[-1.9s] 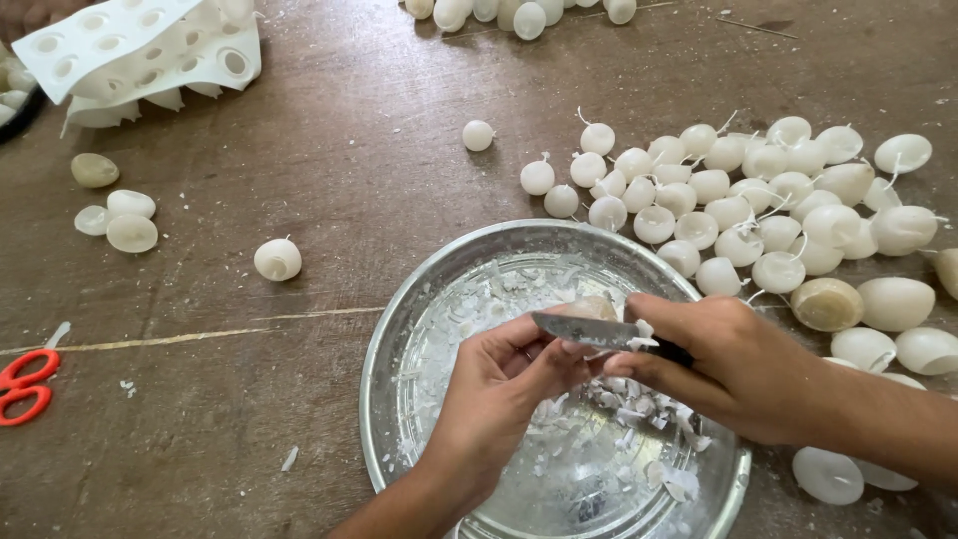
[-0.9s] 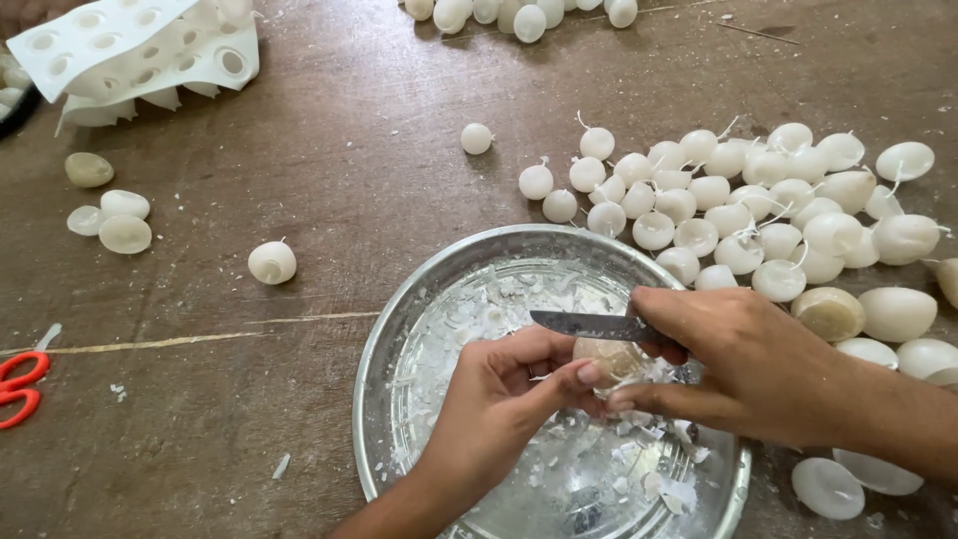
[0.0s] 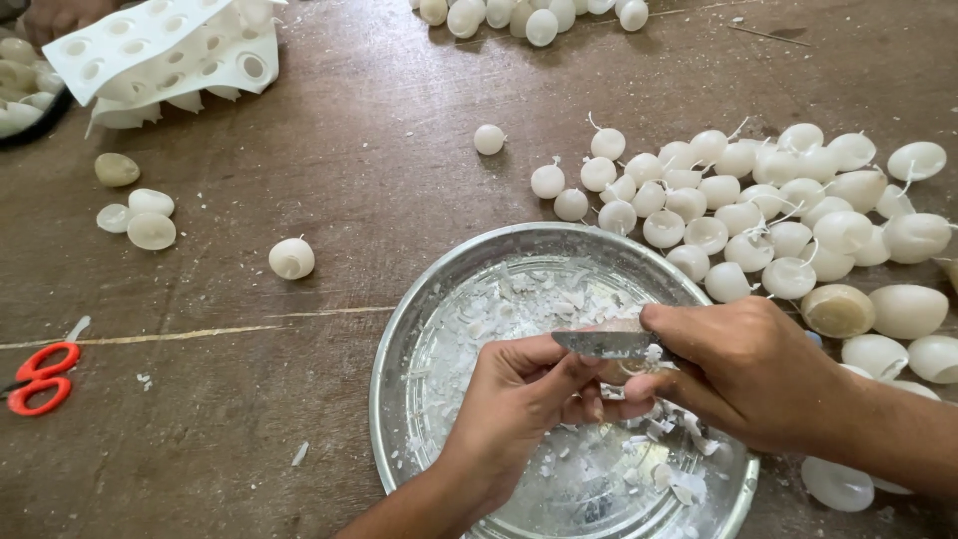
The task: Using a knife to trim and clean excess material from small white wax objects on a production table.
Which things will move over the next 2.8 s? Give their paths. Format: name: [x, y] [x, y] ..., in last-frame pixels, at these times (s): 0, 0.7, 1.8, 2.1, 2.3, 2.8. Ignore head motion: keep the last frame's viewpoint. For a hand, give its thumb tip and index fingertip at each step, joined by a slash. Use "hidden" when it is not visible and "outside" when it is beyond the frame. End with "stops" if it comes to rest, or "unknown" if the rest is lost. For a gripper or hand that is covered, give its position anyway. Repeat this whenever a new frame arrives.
knife with blue handle: [666, 349] [693, 373] [675, 326] [679, 318] [679, 325] [689, 328]
left hand: [592, 352]/[614, 370] [601, 353]/[624, 360] [590, 351]/[597, 308] [606, 375]/[611, 345] [607, 377]/[610, 340] [614, 388]/[587, 274]
right hand: [631, 393]/[659, 348] [628, 412]/[670, 367] [639, 396]/[663, 324] [629, 404]/[658, 314] [629, 402]/[654, 310] [643, 380]/[655, 317]

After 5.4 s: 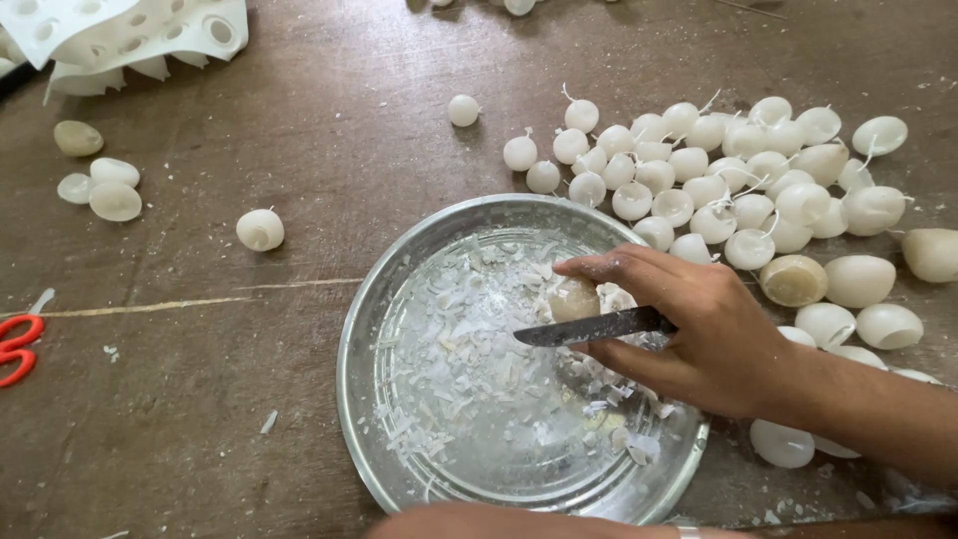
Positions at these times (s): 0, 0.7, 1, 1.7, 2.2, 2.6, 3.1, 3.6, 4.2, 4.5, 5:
knife with blue handle: [641, 319] [651, 333] [658, 281] [635, 317] [635, 329] [637, 312] [633, 309] [630, 310] [635, 305] [625, 305] [628, 309]
beige egg-shaped wax candle: [573, 302] [576, 313] [570, 314] [590, 341] [584, 319] [591, 345] [593, 342] [594, 343] [588, 330] stops
left hand: outside/[555, 531] [575, 341]/[590, 293] [565, 333]/[572, 285] [573, 366]/[584, 302] [572, 350]/[583, 294] [579, 349]/[597, 311] [581, 356]/[597, 340] [577, 349]/[593, 327] [577, 361]/[585, 287] [575, 363]/[577, 315] [574, 358]/[581, 274]
right hand: [584, 354]/[566, 277] [600, 357]/[569, 284] [606, 347]/[611, 277] [606, 386]/[624, 310] [598, 368]/[626, 327] [604, 401]/[633, 320] [604, 406]/[622, 305] [604, 407]/[604, 312] [595, 379]/[606, 312] [598, 379]/[611, 307] [605, 374]/[622, 328]

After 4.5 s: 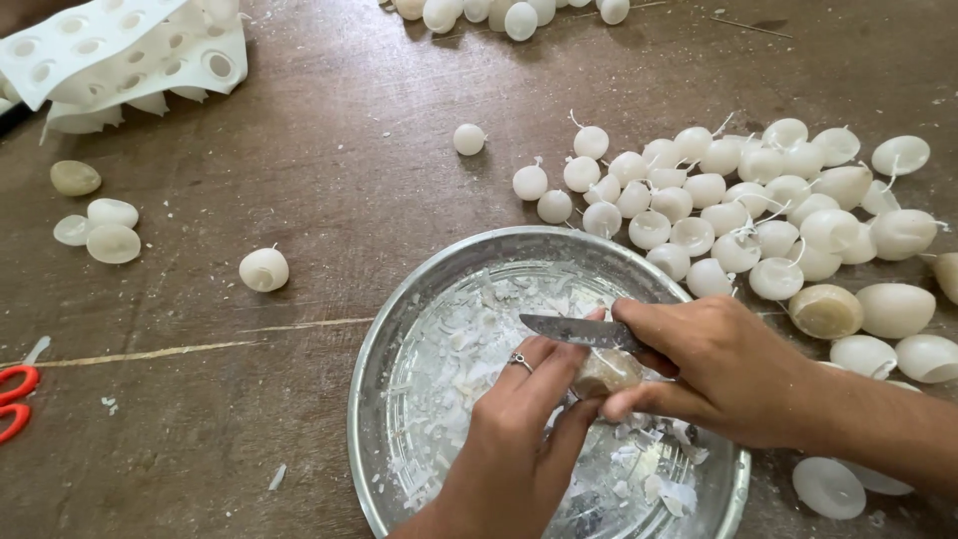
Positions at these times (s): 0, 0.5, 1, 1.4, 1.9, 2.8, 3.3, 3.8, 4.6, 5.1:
knife with blue handle: [636, 338] [641, 344] [642, 354] [639, 357] [638, 351] [629, 349] [638, 347] [643, 369] [640, 345] [654, 358]
beige egg-shaped wax candle: [606, 373] [607, 375] [607, 373] [612, 371] [605, 367] [593, 366] [600, 364] [598, 372] [599, 385] [584, 374]
left hand: [588, 403]/[588, 353] [587, 399]/[592, 311] [588, 402]/[601, 323] [590, 401]/[603, 328] [587, 399]/[600, 320] [587, 396]/[610, 355] [591, 405]/[605, 370] [586, 429]/[602, 388] [600, 408]/[600, 365] [584, 400]/[591, 348]
right hand: [613, 420]/[621, 339] [620, 415]/[633, 361] [614, 429]/[618, 369] [613, 430]/[632, 366] [606, 415]/[635, 356] [606, 411]/[623, 348] [618, 401]/[647, 357] [617, 425]/[651, 378] [640, 338]/[656, 330] [622, 381]/[636, 350]

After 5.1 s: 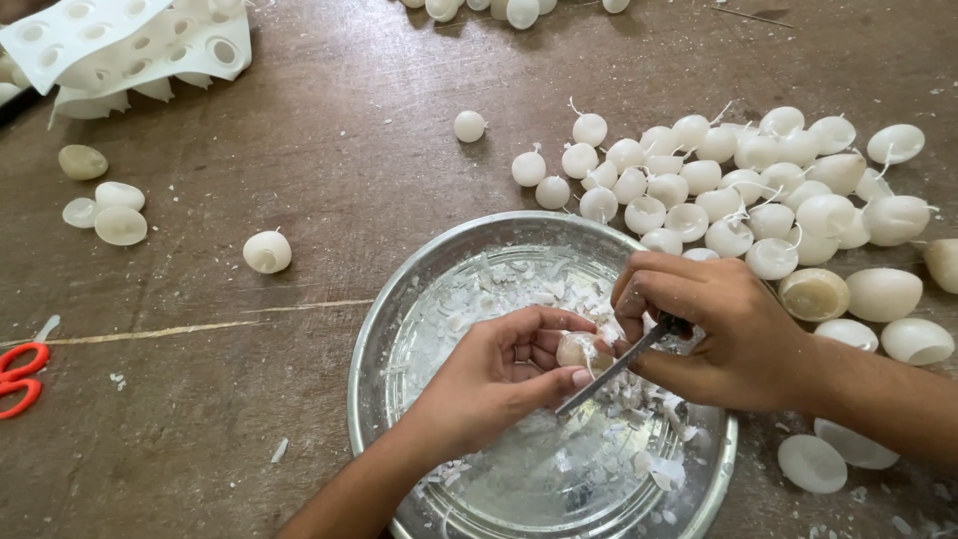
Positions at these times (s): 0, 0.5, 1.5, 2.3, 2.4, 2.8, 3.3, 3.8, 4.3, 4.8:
knife with blue handle: [651, 337] [689, 345] [664, 298] [636, 324] [637, 324] [633, 328] [632, 341] [632, 344] [620, 341] [649, 308]
beige egg-shaped wax candle: [582, 353] [575, 353] [586, 349] [606, 362] [608, 364] [608, 365] [605, 369] [598, 363] [589, 333] [573, 335]
left hand: [582, 377]/[590, 329] [573, 345]/[576, 351] [565, 335]/[601, 310] [602, 395]/[608, 328] [605, 397]/[610, 340] [604, 394]/[598, 339] [594, 385]/[589, 338] [581, 377]/[585, 338] [579, 361]/[584, 300] [581, 359]/[579, 326]
right hand: [619, 359]/[634, 328] [620, 353]/[603, 299] [653, 303]/[637, 295] [616, 419]/[642, 344] [622, 418]/[643, 348] [629, 423]/[652, 357] [626, 409]/[604, 332] [615, 391]/[593, 322] [596, 374]/[608, 337] [641, 316]/[643, 333]

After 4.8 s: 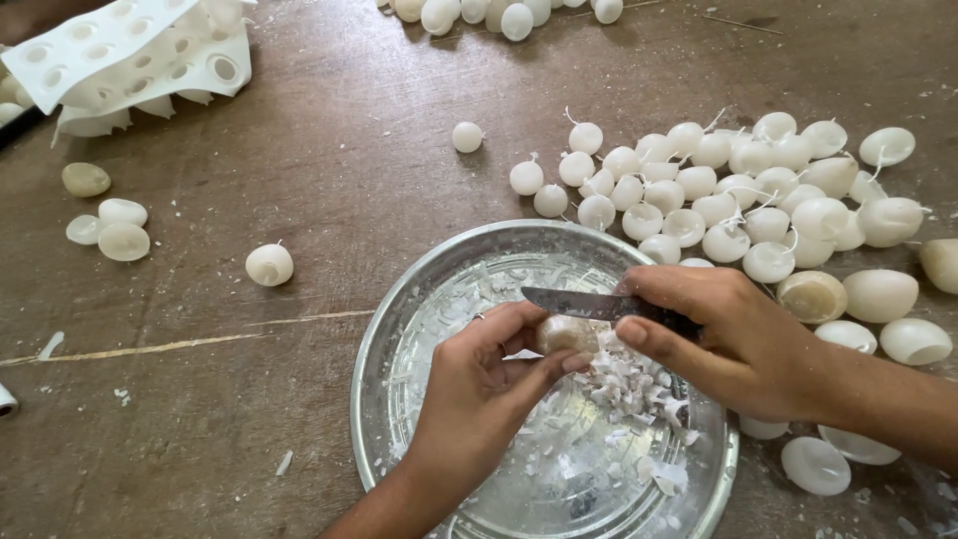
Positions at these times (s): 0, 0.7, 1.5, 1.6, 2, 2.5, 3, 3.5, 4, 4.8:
knife with blue handle: [641, 310] [628, 314] [627, 330] [630, 338] [642, 325] [641, 314] [636, 320] [635, 331] [630, 332] [623, 333]
beige egg-shaped wax candle: [566, 338] [594, 346] [590, 342] [591, 333] [587, 318] [611, 352] [608, 352] [602, 348] [595, 339] [586, 334]
left hand: [574, 362]/[572, 329] [573, 363]/[589, 310] [573, 360]/[597, 344] [571, 359]/[589, 312] [574, 354]/[581, 290] [598, 392]/[607, 331] [586, 380]/[591, 333] [586, 383]/[603, 304] [578, 382]/[593, 301] [579, 377]/[590, 302]
right hand: [633, 318]/[636, 335] [609, 370]/[613, 307] [609, 368]/[611, 327] [606, 367]/[617, 332] [658, 340]/[647, 336] [613, 374]/[632, 326] [611, 380]/[625, 332] [606, 393]/[637, 342] [594, 387]/[613, 321] [584, 382]/[621, 325]

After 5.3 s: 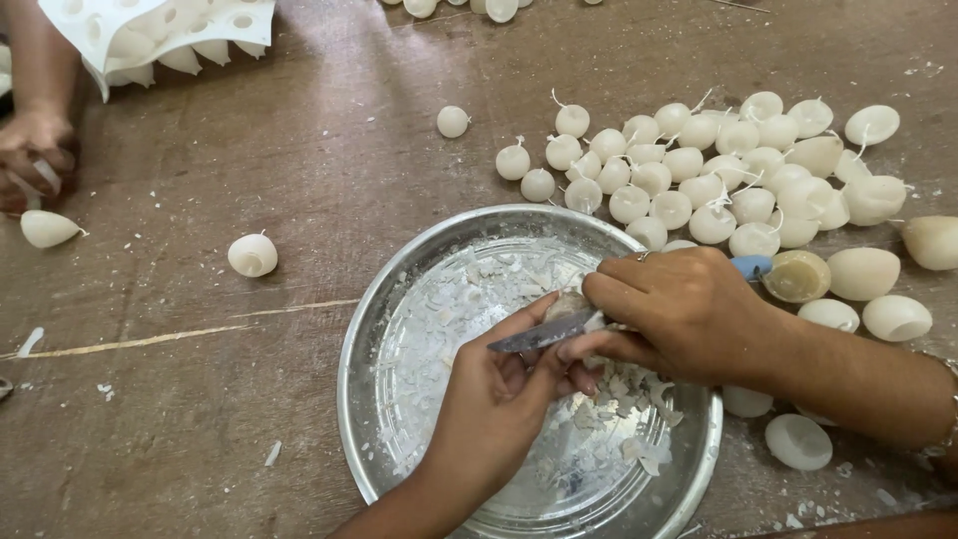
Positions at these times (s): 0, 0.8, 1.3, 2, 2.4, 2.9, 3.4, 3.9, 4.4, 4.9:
knife with blue handle: [614, 313] [614, 305] [619, 319] [610, 317] [608, 325] [608, 334] [605, 329] [604, 323] [621, 313] [647, 295]
beige egg-shaped wax candle: [572, 316] [566, 335] [586, 350] [582, 353] [580, 355] [577, 354] [571, 352] [562, 342] [562, 335] [573, 340]
left hand: [569, 347]/[571, 294] [566, 347]/[571, 320] [577, 359]/[575, 307] [576, 369]/[558, 328] [575, 364]/[559, 330] [574, 366]/[564, 312] [559, 360]/[553, 341] [557, 357]/[551, 329] [552, 353]/[537, 291] [584, 371]/[572, 304]
right hand: [576, 360]/[610, 309] [612, 311]/[602, 301] [604, 391]/[619, 333] [600, 396]/[609, 333] [600, 391]/[601, 343] [592, 384]/[597, 370] [593, 372]/[601, 371] [590, 360]/[618, 369] [624, 313]/[650, 363] [629, 330]/[643, 336]

